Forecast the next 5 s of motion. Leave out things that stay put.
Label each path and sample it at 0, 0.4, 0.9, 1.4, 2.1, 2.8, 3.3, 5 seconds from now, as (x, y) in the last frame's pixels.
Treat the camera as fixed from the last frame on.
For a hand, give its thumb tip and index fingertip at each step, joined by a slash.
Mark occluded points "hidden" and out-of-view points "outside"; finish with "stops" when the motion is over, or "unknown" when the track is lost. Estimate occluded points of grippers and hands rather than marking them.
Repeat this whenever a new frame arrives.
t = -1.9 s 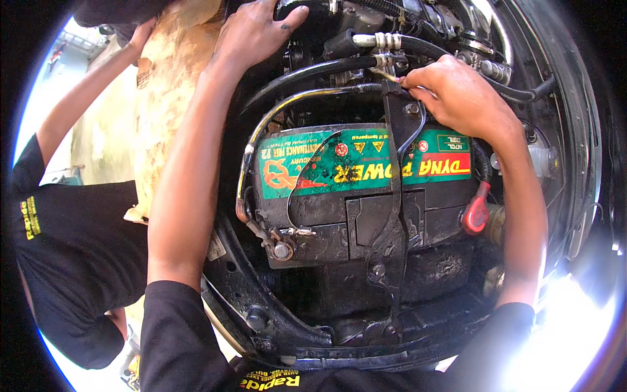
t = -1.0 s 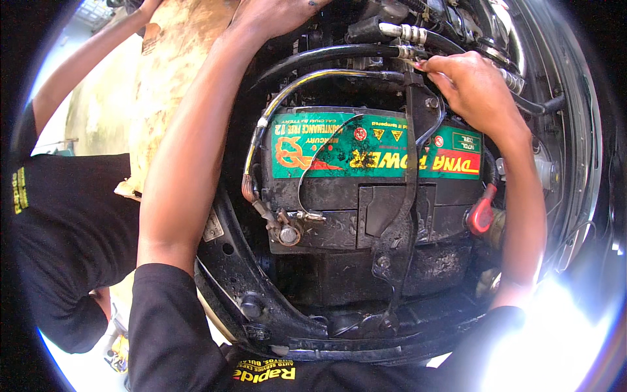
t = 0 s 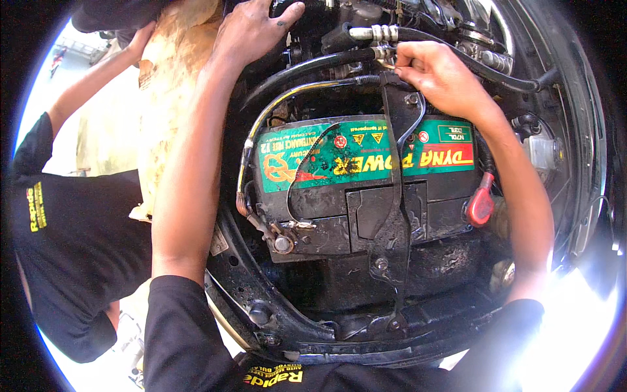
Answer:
left hand: (299, 4)/(271, 10) (306, 2)/outside (300, 6)/outside (298, 8)/outside (299, 4)/(272, 6) (300, 8)/(274, 0) (301, 5)/(273, 4) (294, 11)/(273, 7)
right hand: (401, 74)/(408, 71) (398, 64)/(406, 71) (399, 73)/(405, 71) (410, 76)/(410, 69) (414, 83)/(415, 75) (397, 69)/(403, 65) (415, 79)/(424, 75) (414, 81)/(424, 78)

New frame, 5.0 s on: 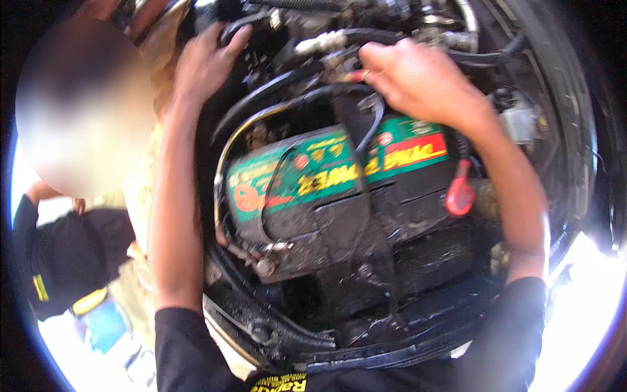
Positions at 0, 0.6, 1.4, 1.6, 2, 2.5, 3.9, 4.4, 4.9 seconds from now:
small paintbrush with red-tipped wooden handle: (355, 76) (352, 37) (285, 9) (287, 22) (280, 22) (270, 19) (283, 15) (277, 18) (272, 16)
white spray bottle with red nozzle: hidden outside outside outside hidden hidden (532, 175) (519, 165) (510, 191)
left hand: (246, 32)/(228, 33) (318, 41)/(319, 24) (302, 15)/(291, 17) (311, 29)/(291, 38) (297, 22)/(284, 33) (287, 19)/(280, 28) (298, 13)/(287, 21) (291, 16)/(279, 27) (290, 15)/(276, 26)
right hand: (371, 74)/(381, 69) (343, 40)/(341, 32) outside outside outside outside (475, 78)/(471, 94) (467, 80)/(460, 47) (463, 122)/(447, 88)

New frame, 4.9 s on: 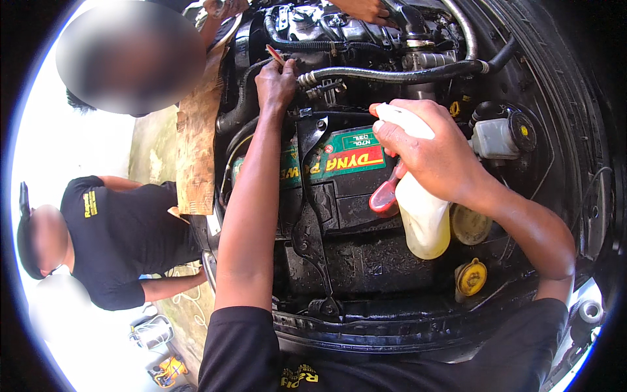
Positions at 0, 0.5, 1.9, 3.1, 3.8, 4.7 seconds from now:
white spray bottle with red nozzle: (420, 194) (419, 194) (417, 204) (412, 203) (416, 204) (410, 205)
left hand: (293, 60)/(287, 67) (289, 58)/(286, 66) (288, 58)/(288, 66) (277, 45)/(279, 62) (293, 60)/(287, 68) (293, 58)/(290, 67)
right hand: (377, 135)/(376, 109) (387, 128)/(389, 114) (379, 152)/(382, 142) (388, 152)/(395, 128) (380, 161)/(384, 134) (381, 161)/(390, 157)

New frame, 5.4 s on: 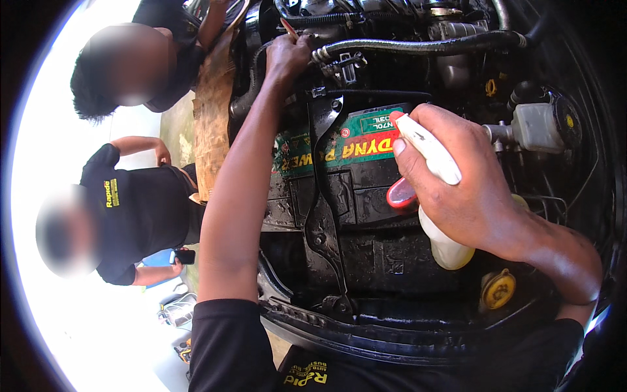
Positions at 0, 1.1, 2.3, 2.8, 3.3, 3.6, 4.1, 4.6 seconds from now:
small paintbrush with red-tipped wooden handle: (294, 35) (292, 27) (293, 26) (300, 28) (294, 25) (291, 25) (292, 18) (288, 27)
white spray bottle with red nozzle: (441, 206) (442, 205) (444, 209) (448, 191) (447, 207) stops
right hand: (401, 144)/(413, 142) (407, 143)/(417, 145) (406, 147)/(419, 145) (405, 138)/(414, 131) (408, 144)/(415, 132) (407, 155)/(412, 122) (408, 153)/(413, 131) (405, 146)/(412, 140)

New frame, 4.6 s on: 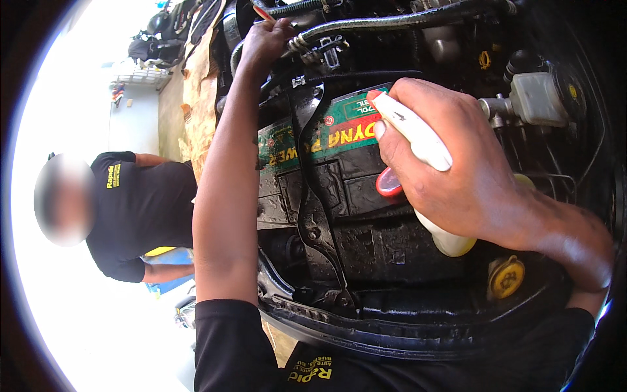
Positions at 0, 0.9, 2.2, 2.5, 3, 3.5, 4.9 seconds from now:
small paintbrush with red-tipped wooden handle: (269, 20) hidden (288, 20) (291, 16) (277, 17) (297, 14) (297, 8)
left hand: (286, 19)/(287, 30) (291, 16)/(293, 29) (294, 13)/(300, 27) (300, 16)/(303, 29) (295, 13)/(300, 24) (305, 14)/(309, 24) (304, 2)/(311, 11)
right hand: (388, 123)/(396, 116) (388, 123)/(395, 101) (380, 123)/(392, 119) (392, 119)/(406, 120) unknown

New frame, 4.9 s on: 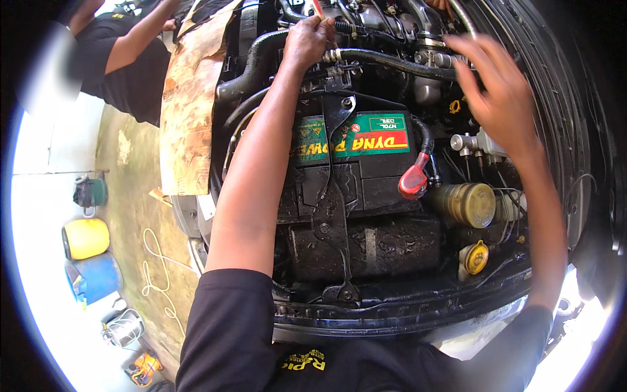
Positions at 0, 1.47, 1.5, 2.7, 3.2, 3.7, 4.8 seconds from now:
small paintbrush with red-tipped wooden handle: (323, 22) (382, 92) (382, 95) (361, 84) (366, 78) (388, 77) (385, 48)
left hand: (334, 20)/(332, 29) (205, 70)/(200, 69) (206, 71)/(201, 69) (201, 72)/(198, 69) stops
right hand: (462, 59)/(457, 44) (404, 92)/(389, 80) (401, 95)/(387, 84) (367, 86)/(373, 90) (368, 84)/(377, 88) (397, 88)/(398, 81) (370, 54)/(372, 59)

